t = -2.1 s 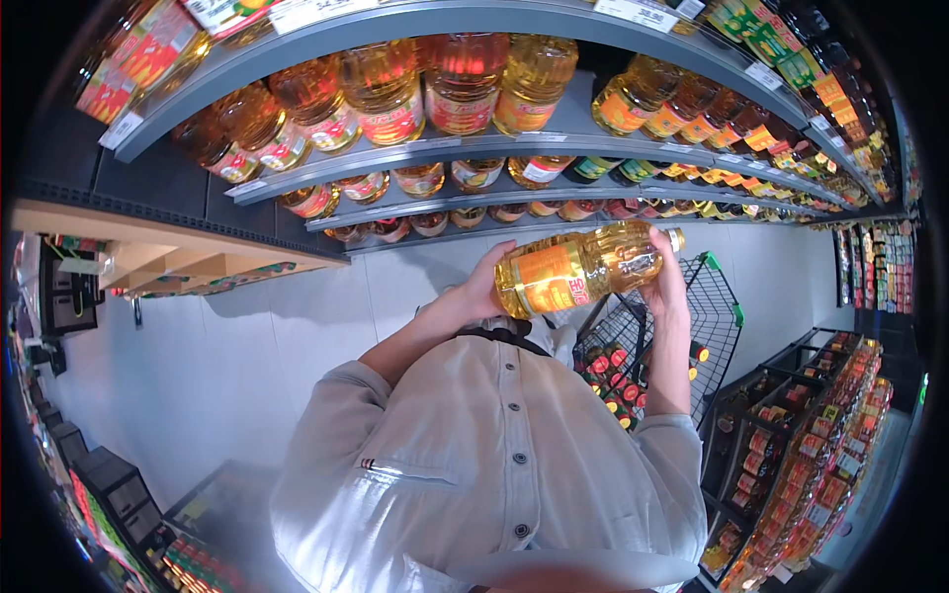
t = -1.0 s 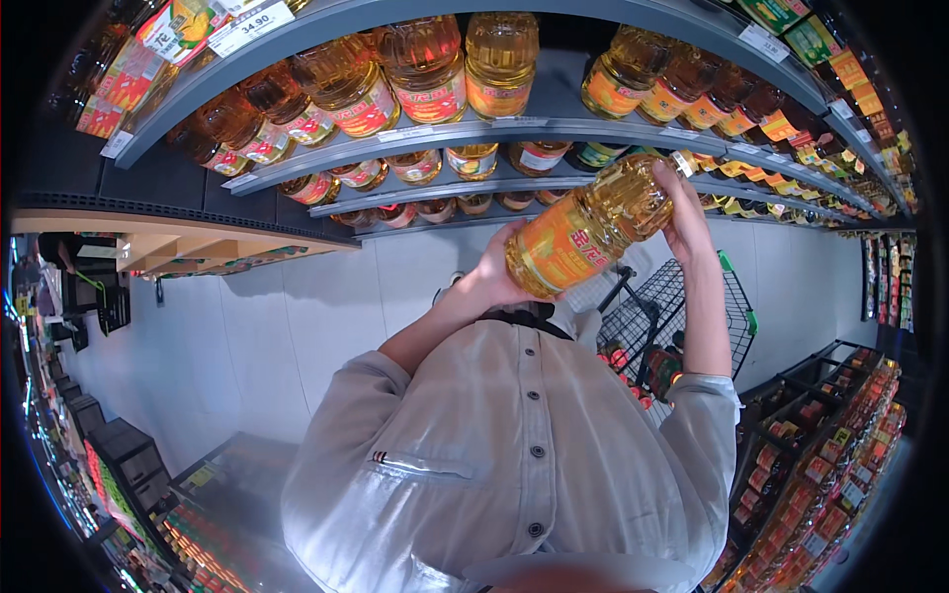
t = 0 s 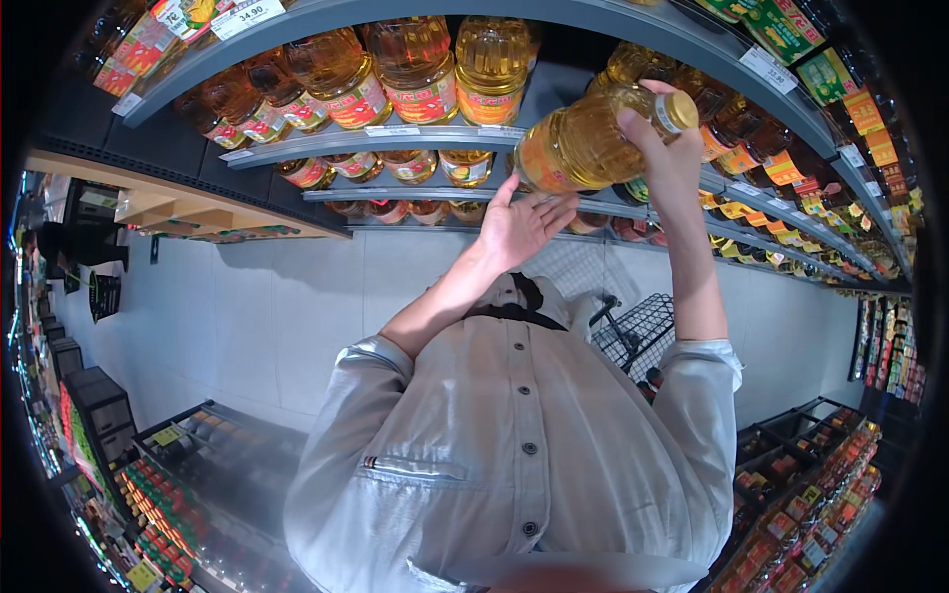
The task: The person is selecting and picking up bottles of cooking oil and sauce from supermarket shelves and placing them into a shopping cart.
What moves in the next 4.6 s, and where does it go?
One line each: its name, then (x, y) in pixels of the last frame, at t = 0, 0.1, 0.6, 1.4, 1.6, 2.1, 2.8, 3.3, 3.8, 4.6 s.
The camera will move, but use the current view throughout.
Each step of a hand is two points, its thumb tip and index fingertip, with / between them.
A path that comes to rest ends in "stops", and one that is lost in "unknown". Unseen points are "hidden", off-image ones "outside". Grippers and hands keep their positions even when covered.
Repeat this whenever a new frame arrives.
yellow cooking oil bottle with orange label: (596, 142) (595, 128) (570, 82) (548, 84) (543, 86) (590, 84) stops
black wire shopping cart with green trim: (644, 338) (644, 338) (644, 338) (644, 338) (644, 338) (644, 338) (644, 338) (644, 338) (599, 480) (605, 427)
left hand: (512, 174)/(562, 185) (524, 170)/(567, 177) (548, 139)/(558, 118) (508, 210)/(524, 201) (473, 225)/(486, 217) (419, 306)/(417, 307) (406, 291)/(405, 291) (418, 274)/(418, 279) (393, 296)/(394, 298) (452, 426)/(457, 415)
right hand: (622, 111)/(640, 87) (609, 100)/(636, 77) (569, 70)/(602, 46) (549, 20)/(558, 12) (543, 26)/(554, 11) (563, 92)/(604, 70) (569, 431)/(578, 432) (520, 464)/(520, 468) (505, 500)/(509, 506) (493, 408)/(503, 414)

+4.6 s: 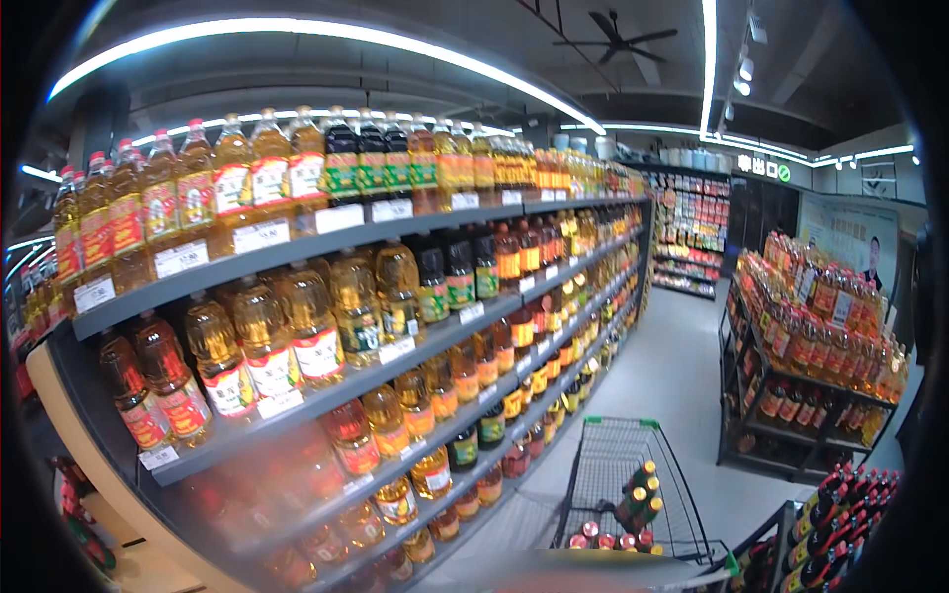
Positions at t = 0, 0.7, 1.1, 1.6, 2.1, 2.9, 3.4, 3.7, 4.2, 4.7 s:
black wire shopping cart with green trim: (630, 497) (574, 546) outside outside outside outside outside outside outside outside
green oyster sauce bottle with red label: (669, 531) (669, 531) (669, 531) (669, 531) (669, 531) (669, 531) (669, 531) outside outside hidden
left hand: (566, 589)/(559, 584) outside outside outside outside outside outside outside outside unknown
right hand: (583, 588)/(594, 584) outside outside outside outside unknown

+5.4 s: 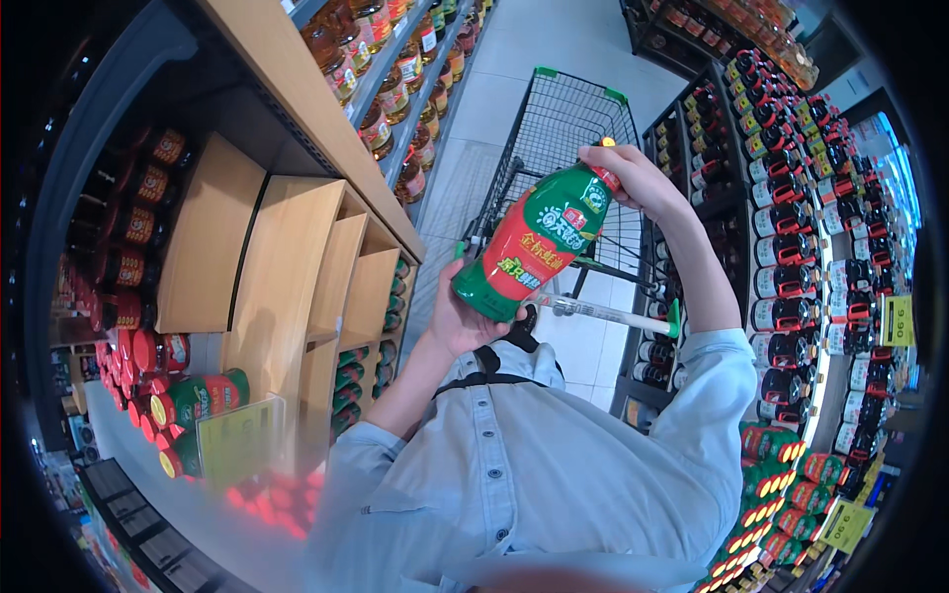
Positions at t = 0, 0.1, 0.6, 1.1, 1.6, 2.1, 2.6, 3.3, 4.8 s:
green oyster sauce bottle with red label: (537, 237) (529, 232) (527, 206) (493, 206) (411, 249) (233, 318) (227, 326) (206, 335) (201, 348)
left hand: (454, 249)/(519, 259) (445, 256)/(513, 261) (534, 289)/(496, 233) (456, 258)/(514, 230) (446, 287)/(396, 268) (269, 318)/(237, 333) (270, 332)/(243, 362) (281, 330)/(248, 356) (291, 332)/(264, 332)
right hand: (583, 146)/(587, 174) (573, 139)/(576, 167) (589, 135)/(530, 139) (524, 174)/(490, 174) (414, 262)/(390, 231) (241, 338)/(214, 308) (259, 336)/(242, 310) (242, 338)/(233, 316) (526, 261)/(529, 255)

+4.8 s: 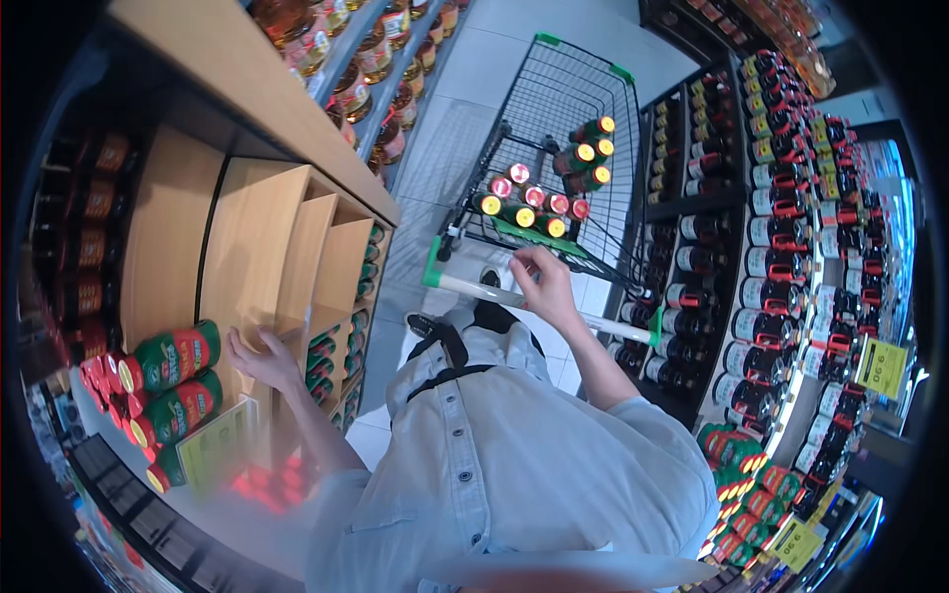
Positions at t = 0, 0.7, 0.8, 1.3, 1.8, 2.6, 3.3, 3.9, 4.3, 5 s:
green oyster sauce bottle with red label: (549, 224) (553, 223) (550, 224) (581, 213) (591, 218) (229, 200) (208, 162) (205, 159) (203, 172) (203, 172)
left hand: (264, 323)/(237, 324) (490, 283)/(488, 274) (488, 284)/(486, 275) (496, 279)/(492, 267) (554, 278)/(541, 229) (285, 214)/(240, 210) (254, 168)/(223, 181) (250, 166)/(222, 182) (241, 204)/(213, 213) (505, 284)/(501, 276)
right hand: (516, 264)/(520, 257) (542, 242)/(561, 228) (539, 241)/(557, 230) (587, 226)/(602, 207) (615, 152)/(627, 164) (458, 228)/(451, 222) (504, 225)/(500, 224) (523, 237)/(520, 238) (552, 248)/(553, 250) (589, 202)/(610, 197)

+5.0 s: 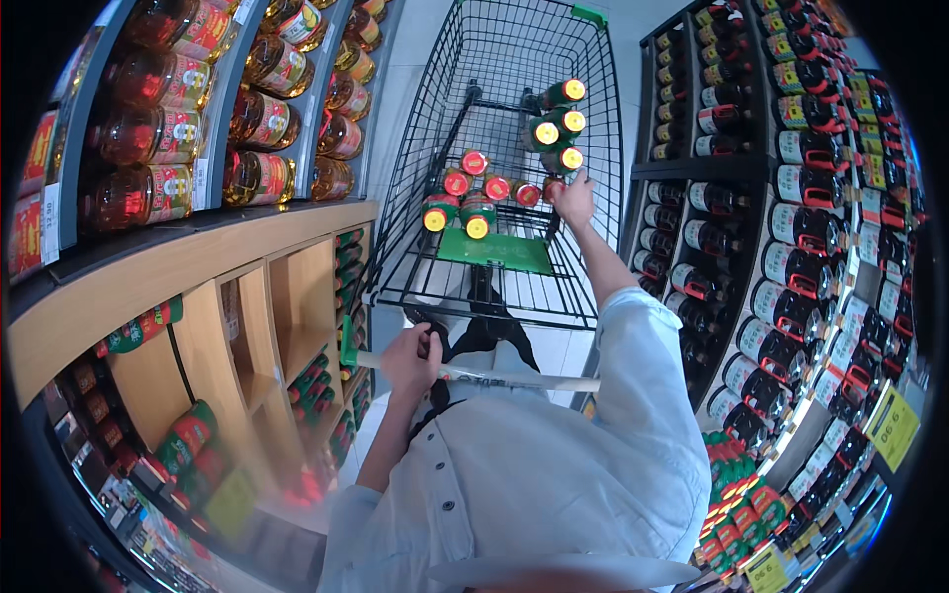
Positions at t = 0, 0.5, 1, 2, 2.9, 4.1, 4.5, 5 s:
black wire shopping cart with green trim: (501, 170) (493, 159) (500, 169) (429, 216) stops
green oyster sauce bottle with red label: (560, 160) (559, 156) (568, 200) (308, 428) (235, 429) (163, 415) (159, 417) (161, 431)
left hand: (435, 336)/(428, 329) (434, 339)/(430, 330) (444, 327)/(434, 314) (356, 407)/(298, 399) (311, 397)/(279, 379) (225, 368)/(205, 387) (226, 366)/(205, 386) (225, 375)/(204, 392)
right hand: (554, 185)/(582, 173) (557, 165)/(578, 155) (590, 205)/(618, 197) (359, 280)/(329, 259) (262, 397)/(232, 344) (200, 378)/(182, 357) (200, 378)/(181, 355) (327, 352)/(333, 339)

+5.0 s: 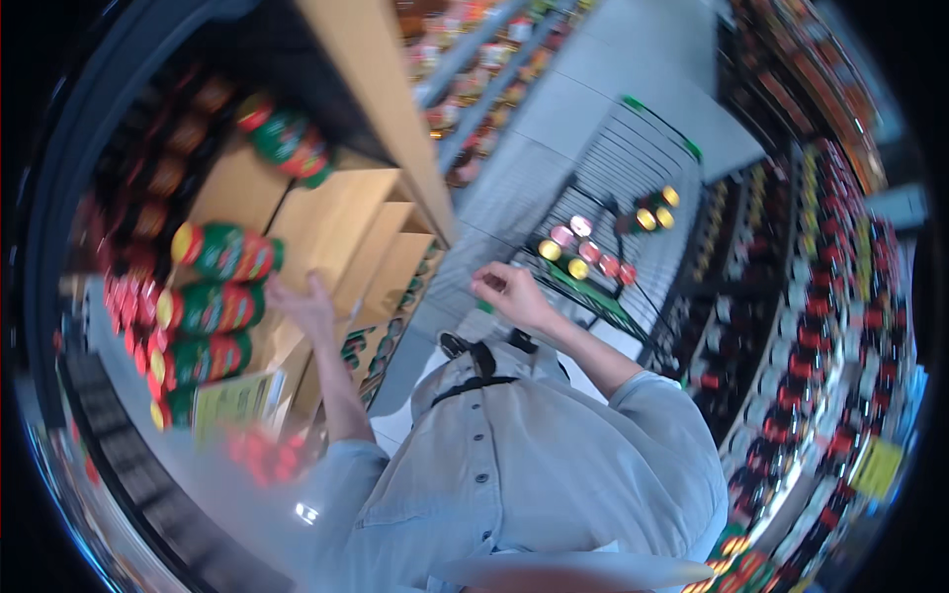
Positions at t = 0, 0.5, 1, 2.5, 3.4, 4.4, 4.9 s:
black wire shopping cart with green trim: (615, 222) (656, 219) (644, 204) (630, 236) stops
green oyster sauce bottle with red label: (572, 265) (572, 265) (571, 263) (577, 309) (552, 257) (392, 276) (298, 213)
left hand: (310, 273)/(270, 275) (522, 306)/(519, 291) (522, 310)/(521, 303) (503, 303)/(569, 337) (536, 350)/(484, 276) (406, 279)/(371, 253) (313, 209)/(269, 210)
right hand: (474, 287)/(478, 281) (625, 284)/(631, 285) (557, 279)/(569, 266) (632, 206)/(632, 230) (625, 255)/(528, 199) (421, 302)/(417, 259) (326, 256)/(330, 203)

